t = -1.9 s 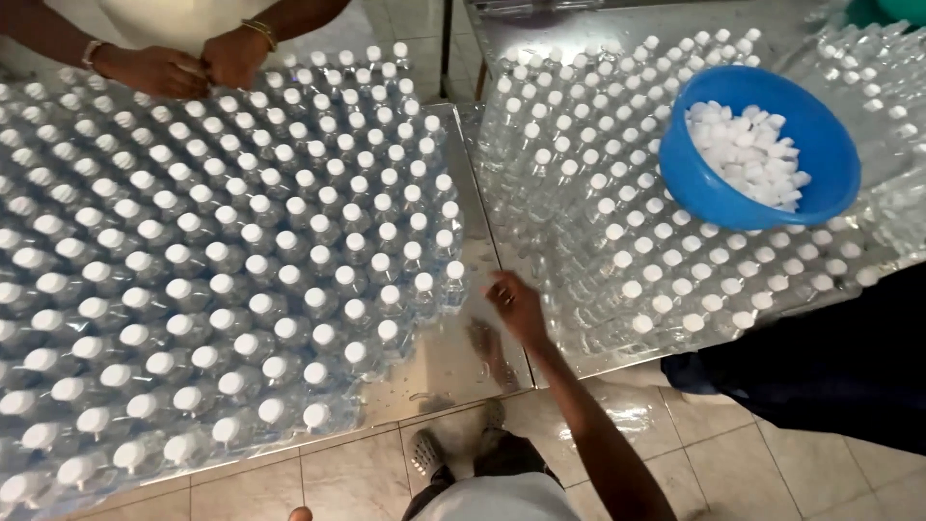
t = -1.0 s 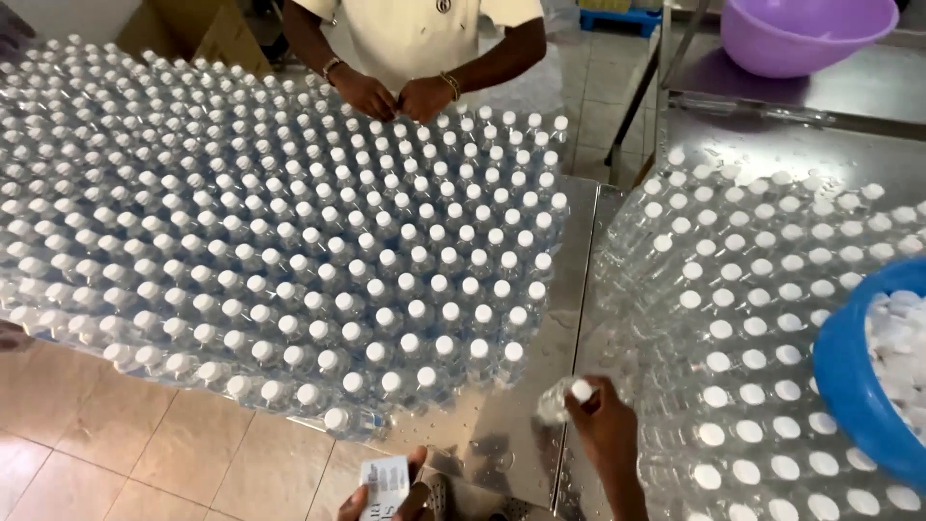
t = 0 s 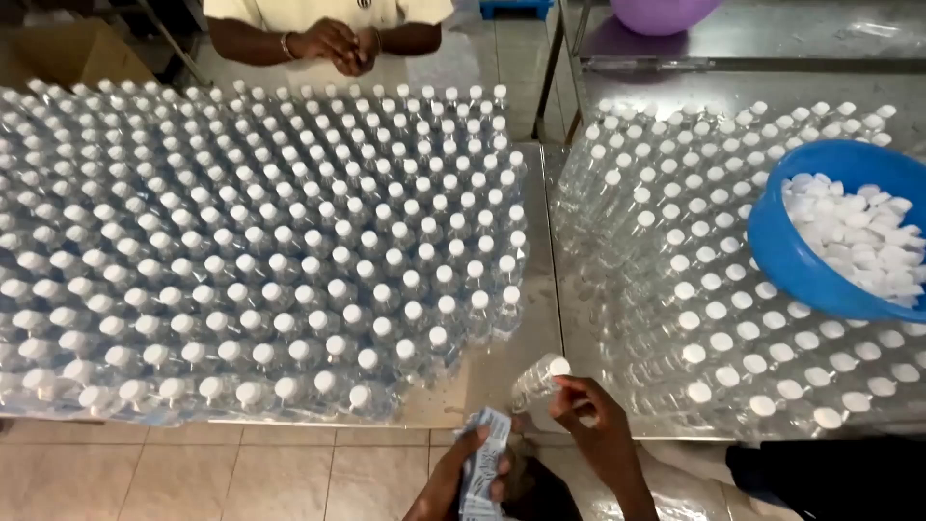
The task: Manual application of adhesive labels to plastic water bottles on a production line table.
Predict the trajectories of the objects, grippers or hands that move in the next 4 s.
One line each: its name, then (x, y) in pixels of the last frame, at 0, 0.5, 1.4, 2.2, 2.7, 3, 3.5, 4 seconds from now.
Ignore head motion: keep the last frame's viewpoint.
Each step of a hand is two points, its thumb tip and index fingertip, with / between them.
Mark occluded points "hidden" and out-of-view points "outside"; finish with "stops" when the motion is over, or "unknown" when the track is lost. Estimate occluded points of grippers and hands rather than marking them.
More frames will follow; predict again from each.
stack of blue and white labels: (483, 463) (521, 472) (489, 454) (477, 469) (457, 488) (443, 493) (440, 482) (457, 470)
clear water bottle with white cap: (540, 381) (544, 379) (544, 379) (547, 373) (551, 379) (537, 374) (473, 345) (473, 345)
single blue and white label: hidden hidden (557, 381) (546, 378) (541, 383) (529, 380) hidden hidden
left hand: (486, 425)/(519, 422) (530, 446)/(552, 455) (485, 416)/(515, 416) (469, 434)/(500, 429) (445, 453)/(477, 443) (432, 457)/(462, 447) (430, 442)/(461, 436) (452, 426)/(483, 424)
right hand: (555, 407)/(553, 381) (536, 467)/(544, 441) (574, 365)/(565, 351) (553, 399)/(573, 358) (542, 401)/(552, 378) (531, 398)/(545, 375) (486, 374)/(501, 339) (689, 383)/(711, 376)

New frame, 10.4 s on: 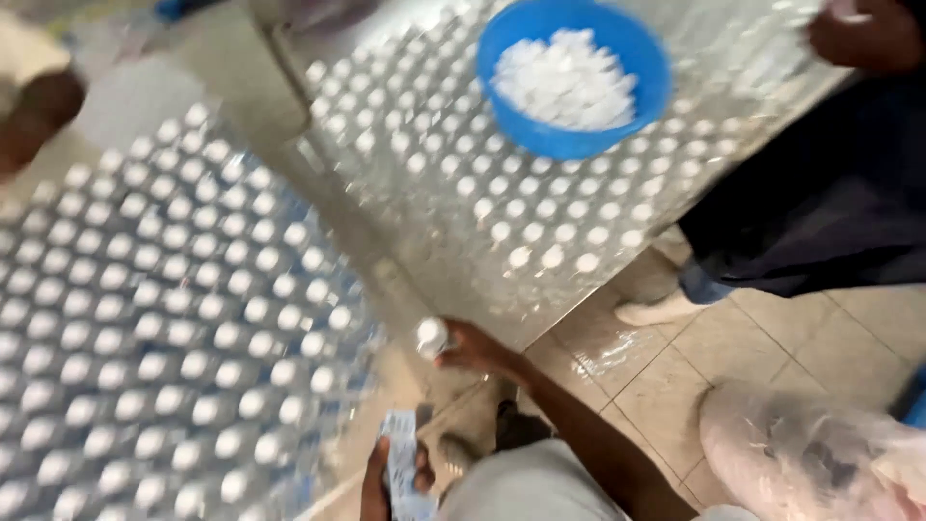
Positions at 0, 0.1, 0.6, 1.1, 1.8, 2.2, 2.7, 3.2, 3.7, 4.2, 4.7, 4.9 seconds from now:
stack of blue and white labels: (404, 463) (401, 465) (388, 494) (376, 514) outside (388, 508) (409, 474) (435, 446) (456, 427) (466, 444) (499, 426) (499, 418)
clear water bottle with white cap: (431, 339) (429, 331) (431, 339) (418, 345) (363, 352) stops
clear water bottle with white cap: hidden hidden hidden hidden hidden (499, 272) (459, 299) (450, 299) stops
left hand: (385, 439)/(421, 463) (380, 434)/(410, 411) (366, 468)/(395, 442) (352, 489)/(377, 466) (345, 501)/(376, 467) (362, 481)/(394, 452) (384, 445)/(417, 421) (414, 414)/(444, 405) (443, 414)/(474, 406) (450, 406)/(471, 401) (496, 386)/(519, 380) (489, 382)/(517, 373)
right hand: (431, 363)/(424, 329) (432, 360)/(426, 323) (436, 370)/(438, 334) (433, 360)/(428, 330) (382, 373)/(381, 334) (501, 259)/(511, 236) (454, 289)/(467, 280) (450, 299)/(449, 266) (453, 301)/(457, 283) (468, 415)/(442, 388) (507, 387)/(495, 367) (515, 371)/(501, 347)

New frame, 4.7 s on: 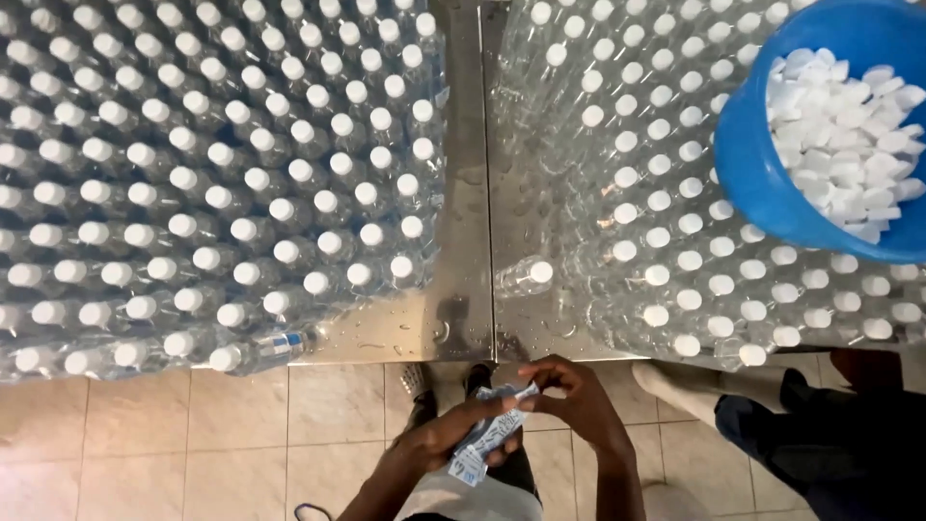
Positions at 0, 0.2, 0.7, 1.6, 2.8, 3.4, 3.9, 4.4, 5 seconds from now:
stack of blue and white labels: (488, 434) (493, 428) (489, 370) (499, 369) (339, 430) (297, 413) (362, 395) (414, 372) (485, 395)
clear water bottle with white cap: (524, 276) (524, 276) (524, 276) (532, 276) (345, 351) (289, 343) stops
clear water bottle with white cap: hidden hidden hidden hidden hidden hidden (592, 254) (531, 273) (522, 298)
single blue and white label: hidden (531, 391) (537, 272) (520, 258) (334, 339) hidden hidden hidden (313, 344)
left hand: (512, 403)/(534, 407) (509, 395)/(536, 400) (496, 324)/(517, 359) (501, 328)/(522, 353) (315, 399)/(349, 388) (266, 389)/(293, 372) (351, 361)/(385, 359) (403, 332)/(438, 329) (497, 352)/(510, 362)
right hand: (519, 404)/(520, 377) (536, 395)/(539, 363) (557, 272)/(561, 265) (518, 298)/(553, 250) (357, 366)/(364, 326) (325, 355)/(338, 322) (602, 243)/(638, 228) (531, 262)/(545, 251) (500, 358)/(495, 331)

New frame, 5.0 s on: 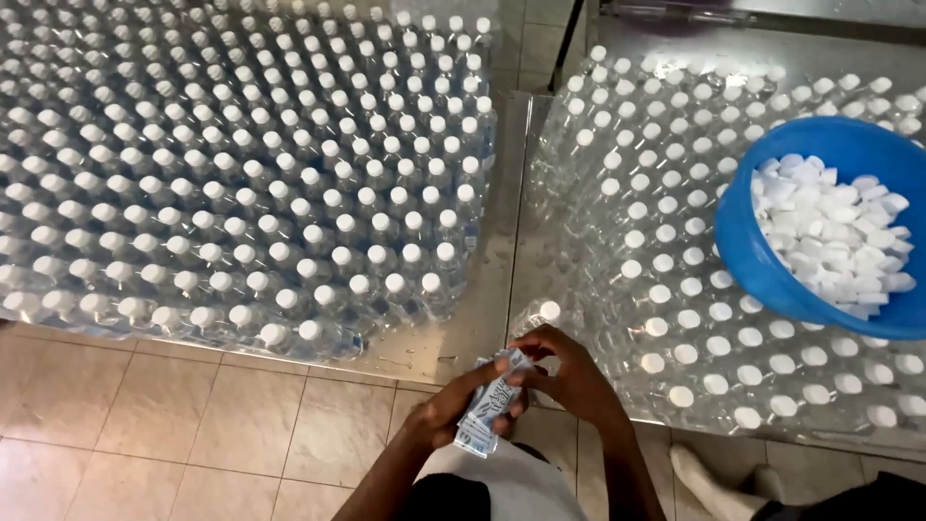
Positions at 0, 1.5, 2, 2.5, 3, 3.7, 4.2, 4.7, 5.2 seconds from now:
stack of blue and white labels: (492, 404) (426, 409) (414, 414) (392, 418) (335, 434) (358, 407) (411, 377) (525, 311) outside
clear water bottle with white cap: (537, 323) (539, 319) (541, 321) (538, 324) (423, 346) (355, 327) stops
single blue and white label: (517, 360) (538, 321) (534, 326) (532, 330) (423, 351) hidden hidden hidden hidden
left hand: (508, 362)/(519, 377) (427, 372)/(460, 380) (412, 378)/(445, 384) (392, 378)/(427, 384) (330, 397)/(368, 397) (353, 385)/(388, 394) unknown
right hand: (510, 373)/(508, 350) (532, 334)/(565, 301) (524, 340)/(544, 322) (520, 345)/(540, 327) (421, 371)/(439, 338) (481, 342)/(491, 325) (604, 267)/(627, 262) (552, 330)/(564, 323) (550, 335)/(560, 326)

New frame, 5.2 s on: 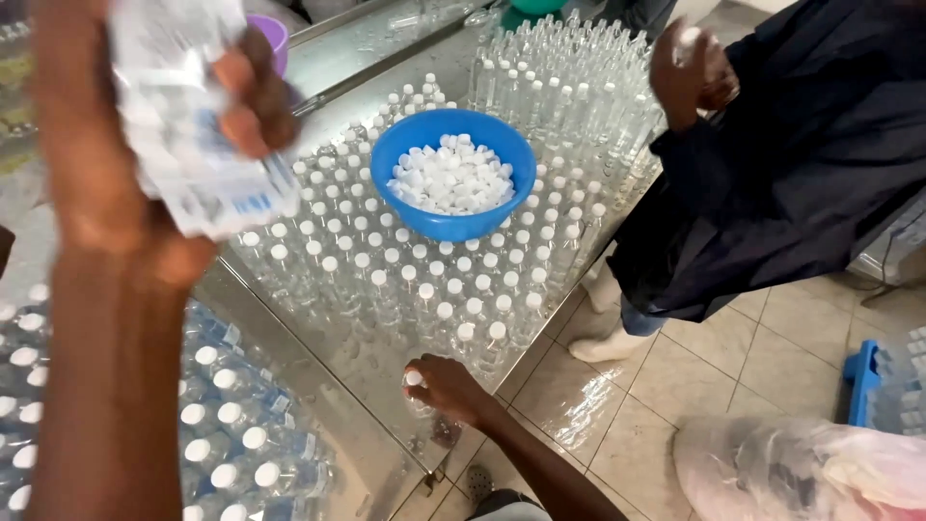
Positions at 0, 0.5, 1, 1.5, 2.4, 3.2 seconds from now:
stack of blue and white labels: (195, 116) (374, 489) (415, 507) outside outside outside
clear water bottle with white cap: (418, 392) (406, 397) (392, 396) (392, 396) (410, 397) (404, 413)
single blue and white label: hidden hidden (418, 451) (402, 392) (410, 402) (403, 427)
left hand: (112, 21)/(246, 43) (350, 451)/(394, 426) (402, 465)/(430, 458) (357, 491)/(398, 468) outside/(379, 502) outside
right hand: (407, 391)/(408, 377) (396, 394)/(396, 371) (412, 463)/(407, 444) (407, 374)/(397, 368) (418, 415)/(416, 375) (404, 451)/(412, 421)

